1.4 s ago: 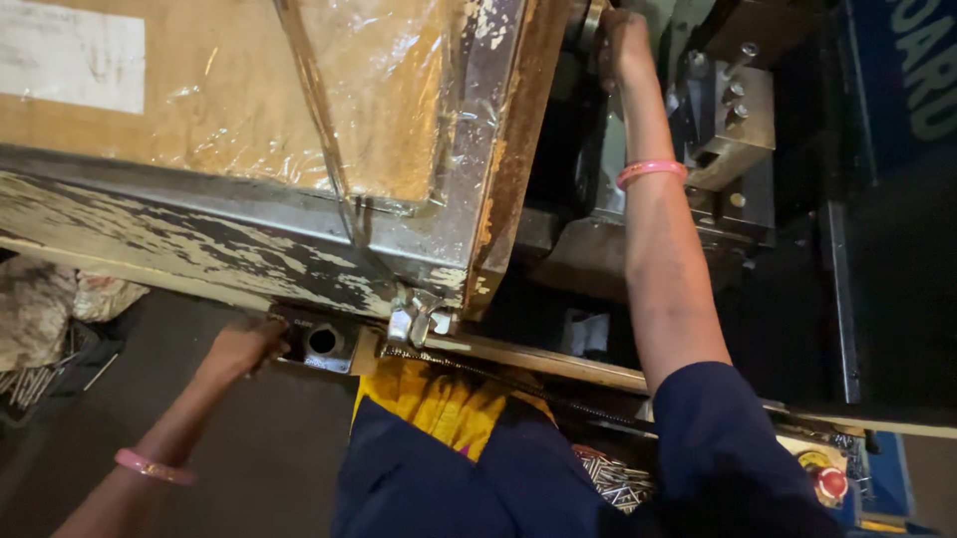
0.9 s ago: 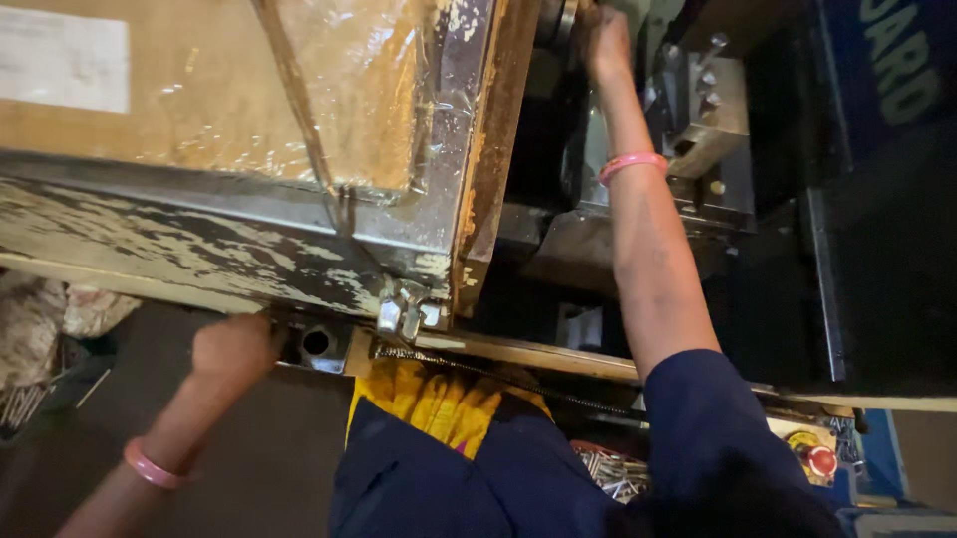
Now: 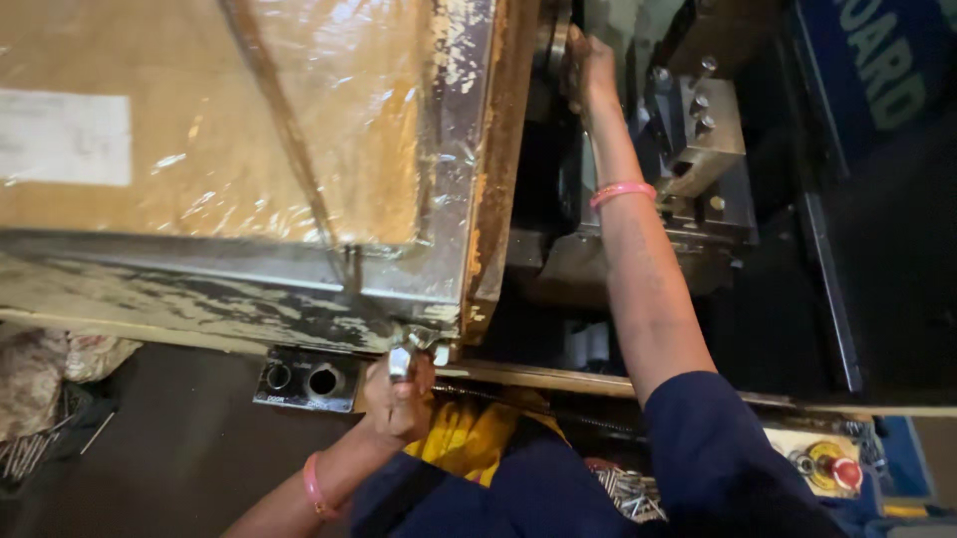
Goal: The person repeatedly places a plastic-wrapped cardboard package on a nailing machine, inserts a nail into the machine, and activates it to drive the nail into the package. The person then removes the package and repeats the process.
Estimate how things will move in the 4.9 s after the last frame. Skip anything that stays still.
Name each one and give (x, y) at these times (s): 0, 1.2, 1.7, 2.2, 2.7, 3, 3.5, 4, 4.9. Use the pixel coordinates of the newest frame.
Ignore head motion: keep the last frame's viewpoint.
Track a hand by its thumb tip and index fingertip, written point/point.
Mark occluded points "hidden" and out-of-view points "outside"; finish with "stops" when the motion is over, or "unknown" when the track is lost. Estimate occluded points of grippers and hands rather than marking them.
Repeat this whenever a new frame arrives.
sliding machine door topped with plastic-wrapped cardboard: (209, 187) (481, 296) (587, 299) (628, 309) (760, 180) stops
left hand: (403, 386)/(415, 388) (573, 338)/(585, 337) (822, 370)/(823, 343) (909, 398)/(910, 363) unknown
right hand: (576, 30)/(571, 56) outside (825, 489)/(837, 420) (856, 472)/(859, 441) outside outside outside outside outside

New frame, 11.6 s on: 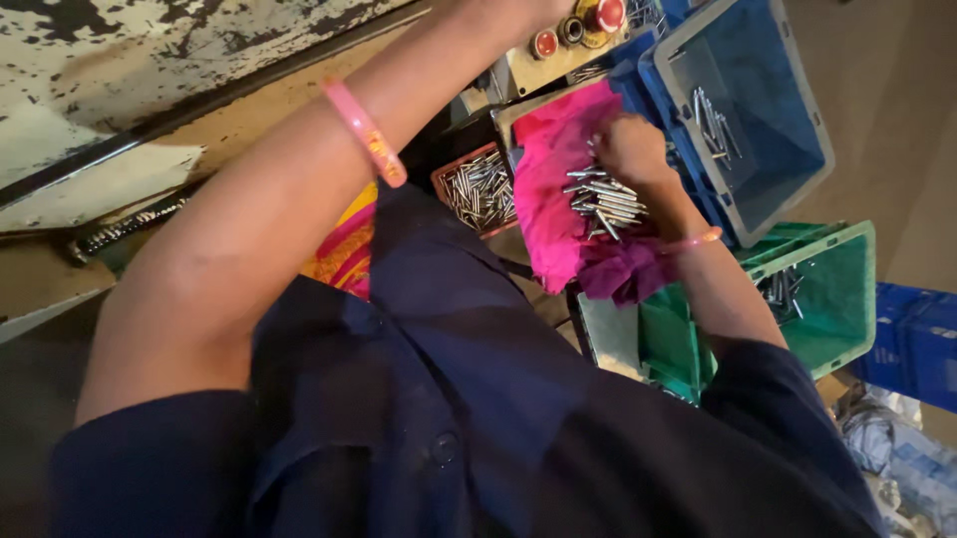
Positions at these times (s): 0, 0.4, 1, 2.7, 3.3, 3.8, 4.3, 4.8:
steel pin: (595, 143) (624, 67) outside hidden hidden hidden hidden hidden
right hand: (594, 139)/(605, 138) (658, 47)/(645, 43) outside unknown

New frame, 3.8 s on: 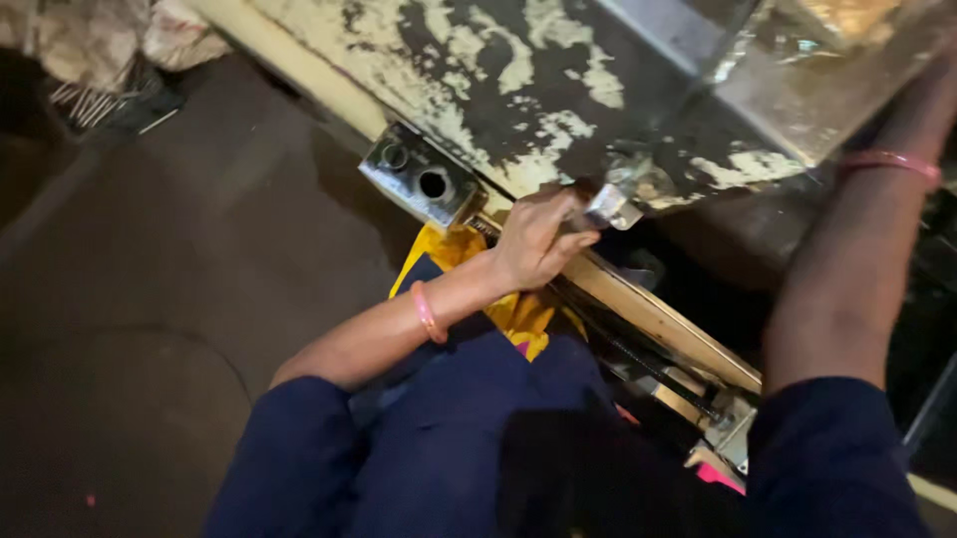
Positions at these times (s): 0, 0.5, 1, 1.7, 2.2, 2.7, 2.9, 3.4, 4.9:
sliding machine door topped with plastic-wrapped cardboard: (628, 75) (628, 75) (628, 75) (628, 75) outside (511, 59) (567, 111) (667, 217) outside
black rotary switch knob: (393, 155) (382, 184) (353, 188) (360, 188) (463, 210) stops
left hand: (585, 236)/(573, 213) (377, 171)/(367, 168) (349, 169)/(351, 191) (362, 188)/(338, 185) (543, 246)/(553, 222) (569, 217)/(522, 130) (595, 255)/(561, 168) (797, 367)/(841, 325) unknown
right hand: outside/(917, 18) outside/(920, 17) outside/(906, 18) outside outside (789, 146)/(778, 155) (808, 312)/(811, 319) outside outside

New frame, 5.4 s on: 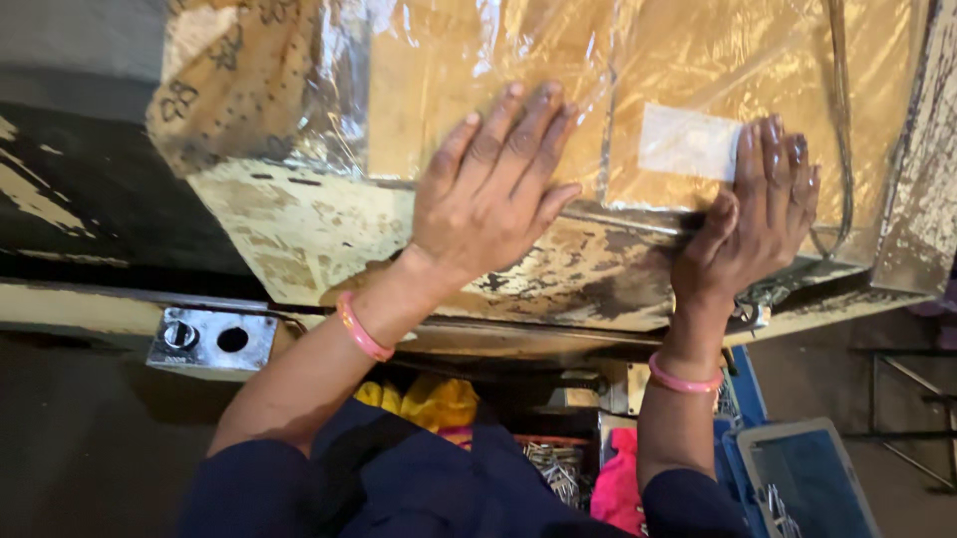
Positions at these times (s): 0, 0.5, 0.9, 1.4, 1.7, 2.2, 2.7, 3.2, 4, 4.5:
left hand: (567, 184)/(561, 106) (567, 179)/(566, 117) (562, 181)/(562, 118) (557, 183)/(558, 122) (557, 183)/(558, 121) (555, 182)/(555, 122) (552, 183)/(551, 125) stops

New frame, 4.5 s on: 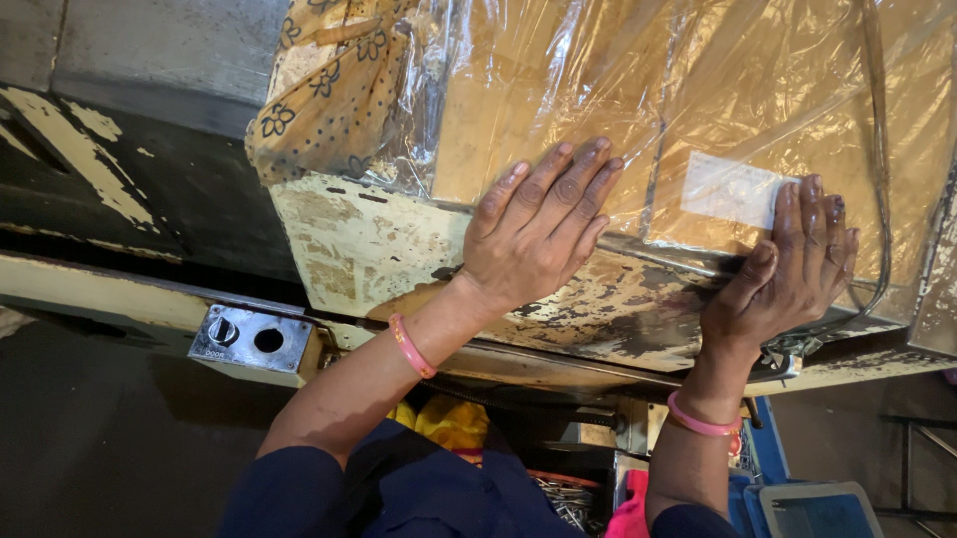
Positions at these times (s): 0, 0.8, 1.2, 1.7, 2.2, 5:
sliding machine door topped with plastic-wrapped cardboard: (619, 172) (619, 172) (619, 172) (619, 172) (619, 172) (458, 306)
right hand: (777, 248)/(780, 185) (777, 250)/(781, 189) (778, 252)/(780, 189) (776, 252)/(780, 191) (776, 252)/(779, 193) (694, 463)/(682, 447)

